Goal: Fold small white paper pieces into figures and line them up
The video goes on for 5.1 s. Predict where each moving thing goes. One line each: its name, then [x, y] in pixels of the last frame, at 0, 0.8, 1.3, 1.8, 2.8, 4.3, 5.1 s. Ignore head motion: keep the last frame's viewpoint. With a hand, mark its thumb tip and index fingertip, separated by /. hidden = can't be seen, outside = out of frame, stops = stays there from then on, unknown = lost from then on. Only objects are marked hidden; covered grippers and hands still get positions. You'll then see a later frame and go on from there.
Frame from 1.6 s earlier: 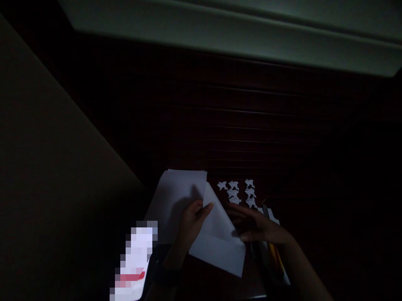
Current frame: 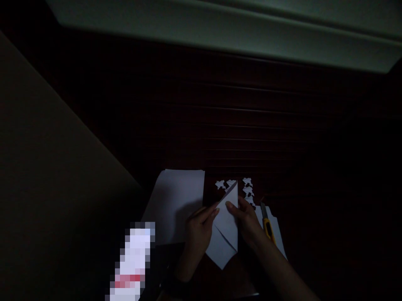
folded white paper sheet: [224, 227] [229, 225] [229, 229] [225, 241] [227, 245] [226, 257] [225, 257]
left hand: [217, 212]/[219, 203] [219, 215]/[223, 207] [220, 215]/[223, 205] [220, 213]/[220, 206] [222, 216]/[222, 207] [232, 225]/[234, 218] [231, 225]/[233, 218]
right hand: [231, 204]/[229, 198] [238, 197]/[236, 192] [239, 193]/[236, 194] [224, 203]/[224, 206] [226, 204]/[225, 204] [239, 218]/[236, 217] [238, 216]/[236, 217]

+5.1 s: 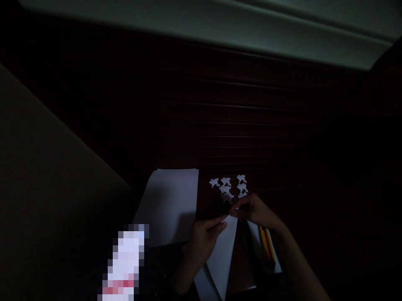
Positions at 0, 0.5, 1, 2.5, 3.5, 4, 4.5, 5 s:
left hand: [226, 223]/[227, 215] [220, 218]/[222, 211] [219, 218]/[221, 210] [223, 220]/[223, 219] [220, 219]/[220, 217] stops
right hand: [233, 213]/[230, 214] [226, 205]/[226, 197] [226, 203]/[227, 198] [228, 201]/[228, 196] [226, 202]/[227, 207] stops

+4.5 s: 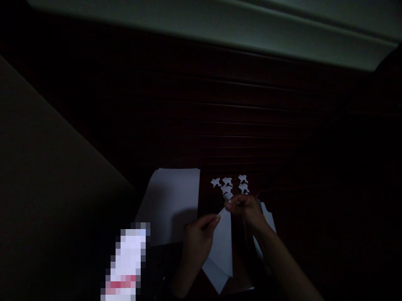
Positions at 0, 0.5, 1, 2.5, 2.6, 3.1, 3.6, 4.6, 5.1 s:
folded white paper sheet: [221, 247] [221, 250] [219, 246] [219, 233] [219, 233] [217, 231] [213, 238] [213, 257] [213, 262]
left hand: [218, 219]/[220, 217] [219, 219]/[222, 220] [214, 215]/[215, 215] [211, 212]/[211, 204] [211, 212]/[212, 202] [207, 211]/[207, 204] [205, 209]/[205, 202] [189, 202]/[195, 202] [186, 208]/[189, 204]
right hand: [227, 205]/[229, 206] [228, 203]/[229, 205] [223, 202]/[225, 213] [222, 203]/[226, 215] [222, 202]/[225, 214] [220, 205]/[220, 214] [218, 208]/[222, 220] [215, 228]/[223, 238] [216, 238]/[228, 244]

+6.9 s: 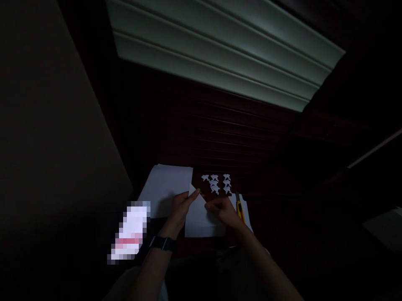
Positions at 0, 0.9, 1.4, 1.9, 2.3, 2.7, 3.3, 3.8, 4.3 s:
folded white paper sheet: [201, 217] [198, 205] [211, 219] [222, 215] [226, 207] [215, 217] [209, 207] [200, 179] [200, 190]
left hand: [200, 193]/[201, 196] [193, 189]/[195, 189] [207, 212]/[209, 210] [205, 216]/[207, 223] [193, 207]/[197, 206] [209, 212]/[210, 217] [194, 205]/[199, 206] [191, 196]/[191, 189] [189, 181]/[190, 183]
right hand: [208, 206]/[206, 210] [212, 204]/[211, 199] [217, 207]/[215, 209] unknown

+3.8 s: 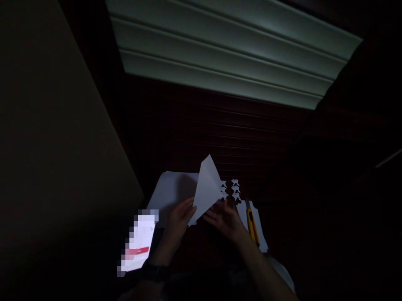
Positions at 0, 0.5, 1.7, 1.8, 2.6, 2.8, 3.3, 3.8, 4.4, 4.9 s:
folded white paper sheet: [207, 187] [207, 199] [220, 203] [220, 204] [222, 206] [220, 205] [221, 209] [220, 205] [204, 197] [202, 197]
left hand: [197, 206]/[197, 197] [195, 190]/[196, 192] [204, 196]/[208, 202] [206, 198]/[209, 203] [208, 201]/[211, 202] [209, 202]/[210, 202] [208, 201]/[210, 203] [200, 191]/[203, 188] [204, 189]/[205, 190] [206, 192]/[205, 192]
right hand: [224, 202]/[216, 200] [220, 197]/[219, 196] [228, 201]/[223, 198] [228, 201]/[224, 200] [227, 200]/[224, 199] [223, 202]/[219, 194] [225, 201]/[222, 198] [226, 196]/[223, 194] [218, 202]/[209, 197] [217, 208]/[211, 199]

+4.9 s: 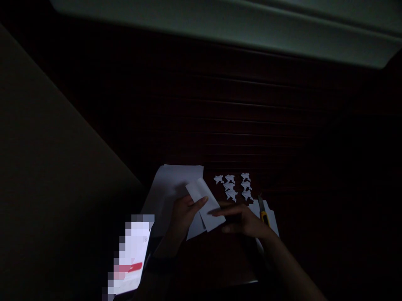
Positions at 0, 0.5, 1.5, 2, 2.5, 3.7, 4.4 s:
folded white paper sheet: [203, 209] [229, 228] [227, 219] [228, 218] [229, 217] [230, 224] [227, 221]
left hand: [208, 200]/[208, 198] [229, 223]/[230, 228] [229, 219]/[229, 225] [229, 218]/[231, 225] [231, 216]/[235, 216] [232, 219]/[234, 224] [227, 218]/[229, 224]
right hand: [224, 228]/[216, 213] [233, 213]/[223, 209] [239, 202]/[235, 203] [235, 200]/[231, 201] [234, 198]/[231, 198] [236, 200]/[233, 205] [235, 201]/[232, 203]

